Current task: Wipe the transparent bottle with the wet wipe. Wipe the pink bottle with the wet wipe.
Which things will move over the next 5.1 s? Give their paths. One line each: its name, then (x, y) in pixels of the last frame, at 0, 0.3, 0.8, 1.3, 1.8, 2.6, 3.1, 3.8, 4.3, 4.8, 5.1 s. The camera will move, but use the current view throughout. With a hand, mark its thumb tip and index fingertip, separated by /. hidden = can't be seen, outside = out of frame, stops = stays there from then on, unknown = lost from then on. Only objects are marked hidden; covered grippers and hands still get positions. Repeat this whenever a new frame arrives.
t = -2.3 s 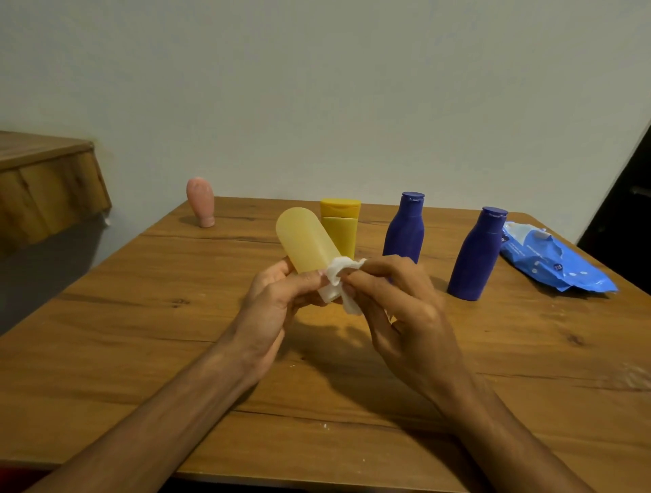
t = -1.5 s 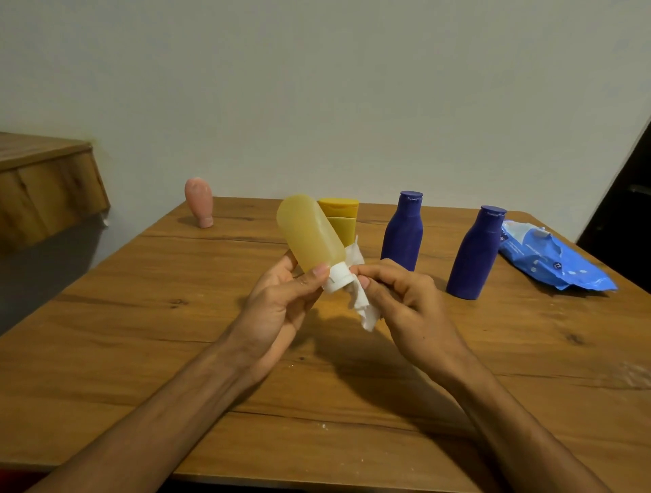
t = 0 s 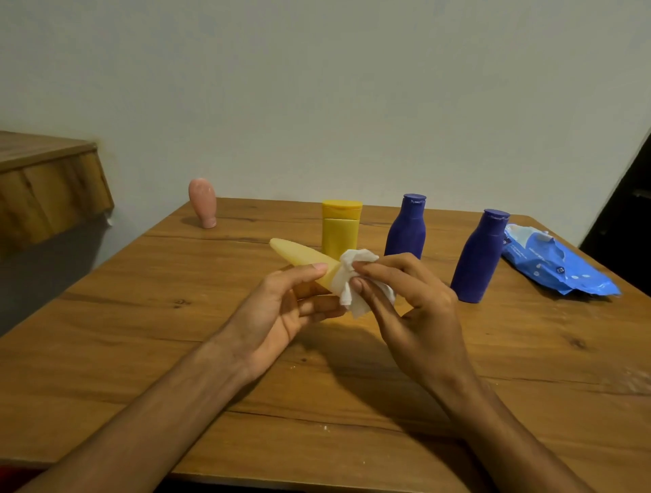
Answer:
translucent yellow squeeze bottle with white cap: (310, 262) (308, 259) (274, 252) (268, 245) (271, 251) (266, 257) stops
pink squeeze bottle: (203, 202) (203, 202) (203, 202) (203, 202) (203, 202) (203, 202) (194, 194) (178, 181) (249, 188) (329, 223) (342, 244)
white wet wipe: (355, 276) (347, 286) (327, 292) (293, 282) (270, 291) (177, 250) (175, 221) (177, 219) (294, 209) (359, 236) (368, 246)
left hand: (329, 268)/(335, 268) (331, 272)/(332, 270) (301, 277)/(285, 261) (279, 267)/(271, 240) (275, 280)/(272, 249) (191, 235)/(188, 227) unknown
right hand: (360, 285)/(357, 261) (346, 302)/(343, 279) (324, 292)/(318, 277) (289, 272)/(289, 269) (267, 279)/(267, 277) (176, 242)/(175, 235) (181, 215)/(179, 212) (179, 207)/(181, 203) (306, 194)/(300, 187) (353, 242)/(354, 224) (363, 251)/(360, 240)

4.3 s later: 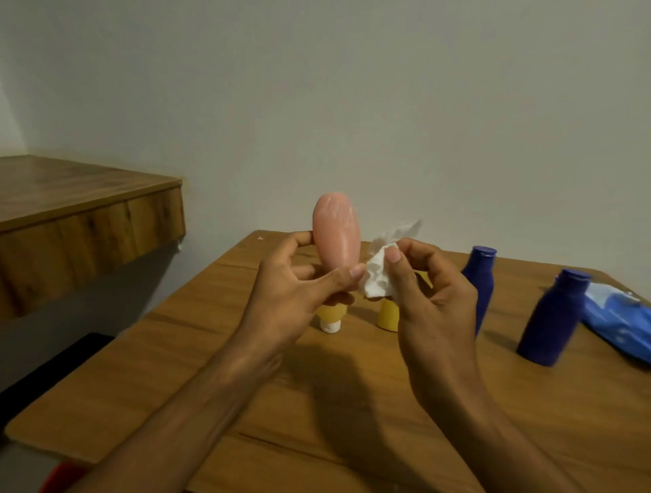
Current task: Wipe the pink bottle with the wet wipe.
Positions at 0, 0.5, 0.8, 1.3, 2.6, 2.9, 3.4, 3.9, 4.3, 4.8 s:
pink squeeze bottle: (337, 238) (408, 274) (419, 296) (424, 318) (431, 355) (435, 313) (415, 312) (415, 313) (424, 345) (434, 351)
white wet wipe: (382, 262) (440, 291) (447, 301) (439, 316) (439, 320) (422, 334) (436, 328) (438, 327) (457, 318) (457, 316)
left hand: (363, 270)/(330, 229) (428, 323)/(405, 271) (433, 351)/(423, 298) (433, 368)/(429, 316) (442, 393)/(449, 356) (431, 379)/(435, 351) (433, 363)/(427, 330) (434, 355)/(429, 332) (440, 381)/(442, 358) (446, 398)/(443, 360)
right hand: (395, 249)/(389, 243) (436, 297)/(435, 279) (442, 306)/(439, 293) (436, 331)/(435, 312) (444, 336)/(441, 323) (430, 348)/(428, 336) (442, 340)/(434, 321) (444, 335)/(436, 318) (461, 324)/(457, 303) (463, 326)/(460, 305)

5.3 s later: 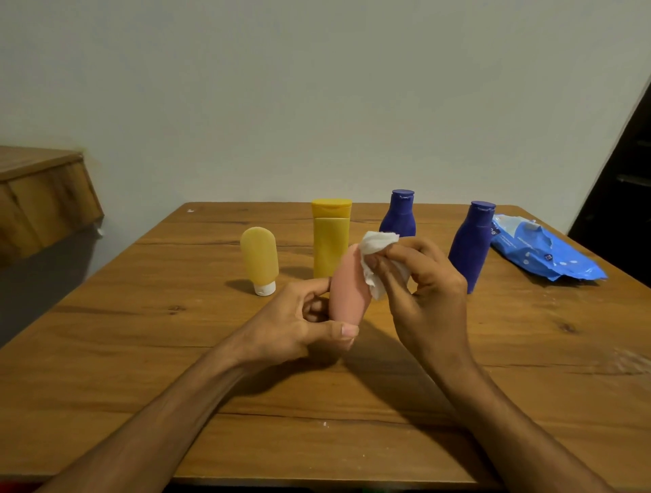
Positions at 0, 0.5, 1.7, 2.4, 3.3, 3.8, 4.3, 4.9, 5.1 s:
pink squeeze bottle: (350, 291) (335, 265) (347, 298) (345, 279) (354, 290) (343, 274) (347, 267) (342, 260) (346, 256)
white wet wipe: (374, 255) (366, 265) (361, 268) (375, 262) (377, 261) (370, 261) (379, 258) (371, 264) (375, 263)
left hand: (359, 330)/(360, 301) (347, 304)/(350, 277) (363, 338)/(357, 316) (360, 316)/(358, 293) (362, 334)/(363, 303) (371, 321)/(358, 290) (362, 313)/(357, 285) (358, 298)/(345, 266) (355, 291)/(342, 257)
right hand: (377, 263)/(376, 244) (366, 266)/(359, 248) (363, 277)/(359, 265) (371, 262)/(369, 252) (379, 262)/(375, 248) (370, 265)/(367, 246) (378, 259)/(378, 248) (368, 266)/(366, 253) (372, 264)/(372, 253)

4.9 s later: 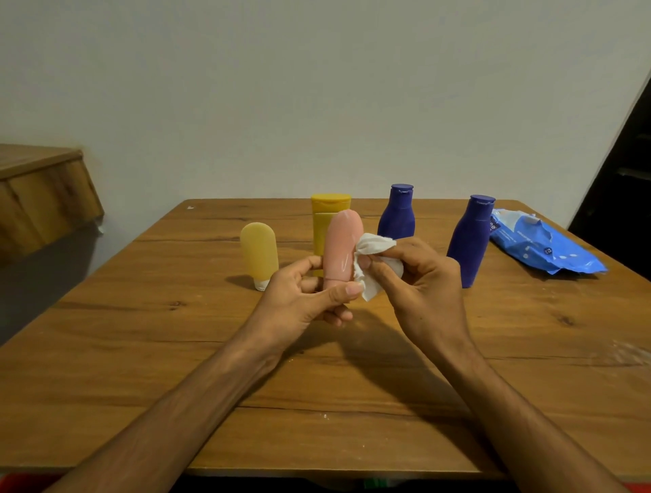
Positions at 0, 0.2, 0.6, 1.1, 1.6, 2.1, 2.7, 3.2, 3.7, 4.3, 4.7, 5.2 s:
pink squeeze bottle: (341, 254) (345, 250) (343, 257) (336, 261) (342, 269) (351, 261) (355, 293) (350, 289) (356, 285) (337, 259) (333, 256) (347, 281)
white wet wipe: (370, 258) (374, 257) (371, 261) (358, 273) (364, 267) (346, 280) (361, 256) (353, 265) (376, 249) (356, 266) (361, 267) (379, 254)
left hand: (357, 291)/(344, 261) (354, 285)/(341, 252) (358, 294)/(349, 261) (356, 298)/(349, 272) (364, 309)/(354, 267) (366, 310)/(354, 274) (363, 319)/(360, 294) (361, 312)/(361, 285) (363, 316)/(357, 272) (356, 296)/(347, 270) (350, 277)/(340, 261) (360, 320)/(354, 278)
right hand: (367, 261)/(365, 248) (371, 259)/(371, 248) (367, 263)/(363, 249) (356, 279)/(349, 265) (359, 272)/(354, 255) (347, 294)/(340, 279) (358, 279)/(356, 260) (354, 281)/(354, 270) (373, 264)/(374, 248) (356, 278)/(349, 261) (360, 273)/(351, 255) (380, 255)/(374, 242)

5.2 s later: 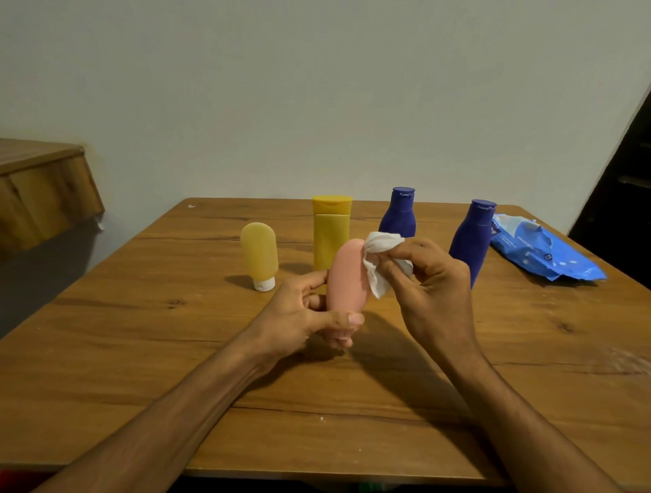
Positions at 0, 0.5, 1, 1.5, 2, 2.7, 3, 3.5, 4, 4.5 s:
pink squeeze bottle: (347, 283) (352, 292) (349, 289) (347, 278) (340, 265) (353, 279) (353, 285) (346, 271) (342, 267) (337, 259)
white wet wipe: (379, 256) (374, 253) (366, 254) (386, 247) (368, 260) (382, 251) (378, 253) (350, 272) (365, 261) (362, 270)
left hand: (359, 322)/(354, 280) (365, 324)/(354, 274) (352, 311)/(347, 271) (352, 303)/(345, 258) (356, 298)/(350, 261) (368, 313)/(363, 285) (369, 317)/(362, 287) (360, 306)/(358, 276) (359, 296)/(358, 278) (350, 280)/(354, 269)
right hand: (381, 257)/(375, 244) (372, 261)/(368, 245) (370, 265)/(363, 252) (385, 250)/(377, 237) (365, 271)/(364, 248) (382, 257)/(379, 241) (379, 261)/(377, 245) (355, 289)/(349, 273) (367, 268)/(363, 252) (360, 272)/(356, 262)

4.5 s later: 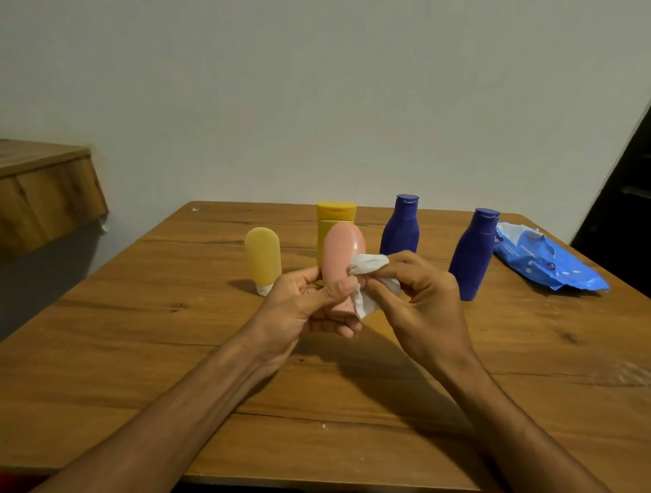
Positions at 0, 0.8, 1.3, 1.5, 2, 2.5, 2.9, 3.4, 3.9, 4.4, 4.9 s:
pink squeeze bottle: (341, 265) (343, 267) (353, 277) (335, 258) (322, 269) (320, 266) (317, 266) (317, 271) (317, 271) (317, 271) (310, 276)
white wet wipe: (366, 276) (367, 275) (388, 259) (370, 277) (373, 265) (354, 282) (354, 283) (360, 279) (350, 286) (346, 286) (352, 287)
left hand: (354, 287)/(357, 276) (355, 292)/(362, 277) (364, 310)/(360, 278) (351, 279)/(354, 262) (328, 262)/(345, 270) (332, 266)/(346, 273) (331, 267)/(338, 275) (330, 270)/(337, 278) (332, 270)/(340, 279) (335, 272)/(343, 281) (331, 267)/(335, 277)
right hand: (363, 279)/(360, 269) (364, 274)/(358, 264) (390, 252)/(379, 243) (373, 273)/(360, 264) (369, 271)/(371, 251) (352, 294)/(353, 274) (351, 297)/(351, 277) (357, 291)/(358, 278) (350, 300)/(348, 279) (347, 302)/(348, 288) (352, 299)/(350, 284)

